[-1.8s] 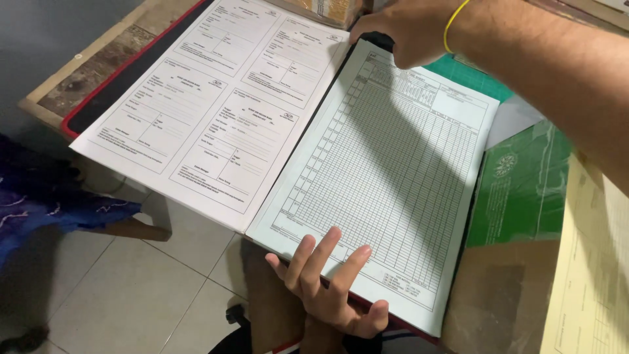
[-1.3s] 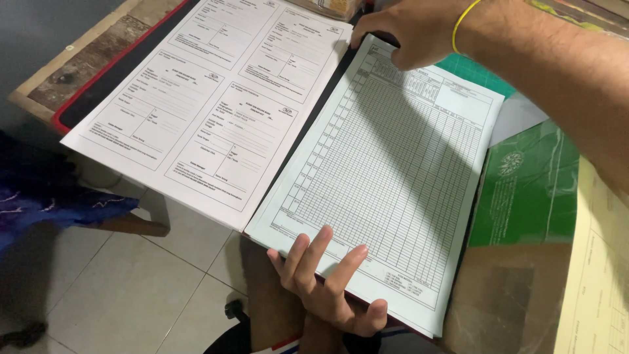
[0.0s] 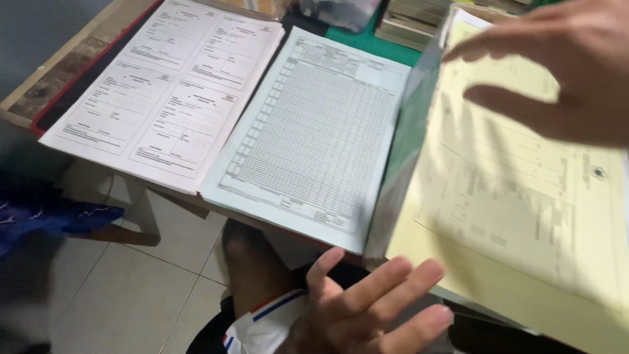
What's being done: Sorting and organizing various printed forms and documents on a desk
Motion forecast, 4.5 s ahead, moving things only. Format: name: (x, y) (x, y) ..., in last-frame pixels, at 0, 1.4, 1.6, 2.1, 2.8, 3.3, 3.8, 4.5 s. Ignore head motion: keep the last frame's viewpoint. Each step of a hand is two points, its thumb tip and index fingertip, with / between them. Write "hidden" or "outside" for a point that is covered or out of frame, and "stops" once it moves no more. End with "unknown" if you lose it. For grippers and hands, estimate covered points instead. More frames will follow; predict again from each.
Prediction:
yellow printed form: (521, 187) outside outside outside outside outside outside outside
left hand: (421, 340)/(439, 304) outside outside outside outside outside unknown

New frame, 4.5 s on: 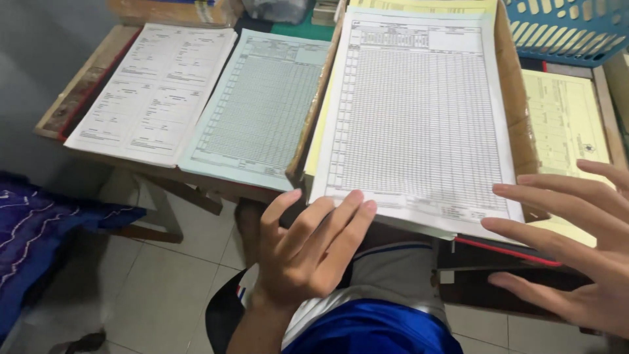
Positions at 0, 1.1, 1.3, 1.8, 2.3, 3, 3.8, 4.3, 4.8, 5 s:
white grid form: (418, 118) (153, 118) (125, 121) (148, 104) (149, 94) (157, 93) (153, 91) stops
pale green grid form: hidden (239, 123) (239, 123) (239, 123) (239, 123) (239, 123) (239, 123) (343, 112) (195, 119) (126, 104)
left hand: (364, 203)/(373, 205) (4, 198)/(19, 200) outside/(10, 185) (52, 158)/(64, 155) (51, 148)/(35, 127) (62, 129)/(72, 119) (288, 207)/(272, 202) (310, 157)/(322, 176) (189, 191)/(176, 196) (95, 170)/(116, 179)
right hand: (494, 275)/(489, 223) (193, 179)/(164, 189) (167, 170)/(124, 172) (153, 151)/(127, 147) (153, 146)/(135, 137) (146, 156)/(139, 141) unknown

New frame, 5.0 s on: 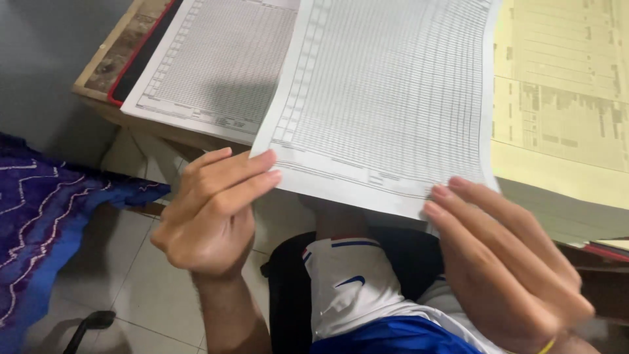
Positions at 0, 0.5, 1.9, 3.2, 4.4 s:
pale green grid form: (388, 88) (341, 73) (350, 80) (355, 88) (359, 91)
left hand: (256, 167)/(278, 180) (259, 154)/(275, 150) (342, 155)/(335, 142) (310, 155)/(269, 125) (551, 209)/(570, 203)
right hand: (438, 216)/(429, 211) (370, 196)/(358, 169) outside (400, 13)/outside outside

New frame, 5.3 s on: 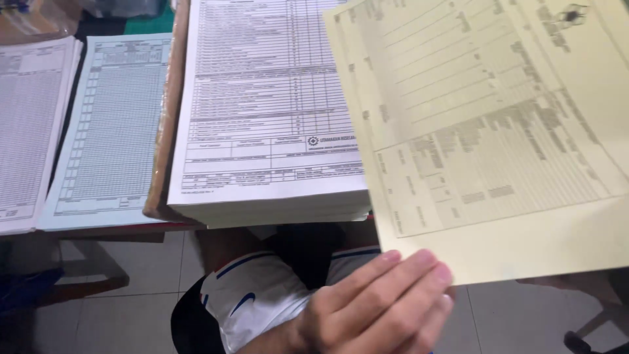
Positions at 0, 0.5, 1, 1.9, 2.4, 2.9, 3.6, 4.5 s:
yellow printed form: (491, 133) (472, 127) (439, 120) (442, 111) (434, 119) (440, 115) (422, 105) (422, 105)
white checklist form: (260, 88) (260, 88) (260, 88) (260, 88) (260, 88) (260, 88) (260, 88) (153, 119)
left hand: (444, 296)/(448, 294) (476, 228)/(477, 224) (468, 203)/(475, 196) (452, 191)/(458, 189) (450, 186)/(458, 188) (448, 192)/(447, 195) (259, 226)/(235, 203) (28, 285)/outside

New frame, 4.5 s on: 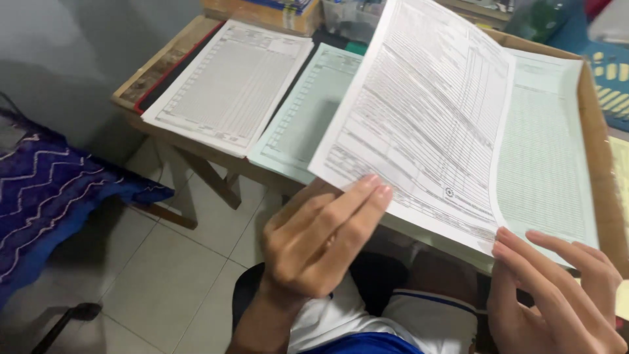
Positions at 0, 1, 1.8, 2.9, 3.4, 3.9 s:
white checklist form: (428, 123) (230, 88) stops
pale green grid form: (545, 152) (545, 152) (545, 152) (545, 152) (502, 158) (491, 159)
left hand: (387, 199)/(384, 198) (128, 137)/(122, 119) (131, 111)/(139, 101) (393, 203)/(414, 195) (424, 204)/(430, 212) (418, 199)/(417, 204)
right hand: (512, 239)/(498, 245) (242, 128)/(227, 136) (232, 145)/(226, 131) (478, 264)/(495, 250) (510, 265)/(518, 249) (523, 260)/(520, 247)

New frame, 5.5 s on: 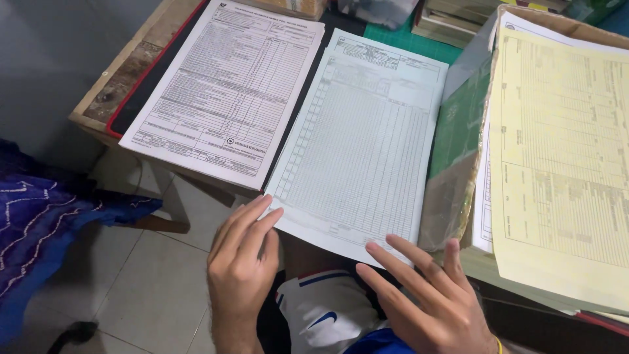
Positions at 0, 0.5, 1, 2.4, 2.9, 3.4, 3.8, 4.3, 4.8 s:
pale green grid form: (356, 157) (360, 132) (368, 129) (357, 124) stops
yellow printed form: (565, 157) (565, 157) (565, 157) outside outside outside outside outside outside
left hand: (265, 221)/(280, 212) (280, 211)/(307, 197) (309, 218)/(328, 196) outside outside outside outside outside outside
right hand: (386, 286)/(359, 268) (337, 265)/(326, 242) (342, 276)/(337, 240) outside outside outside outside outside outside

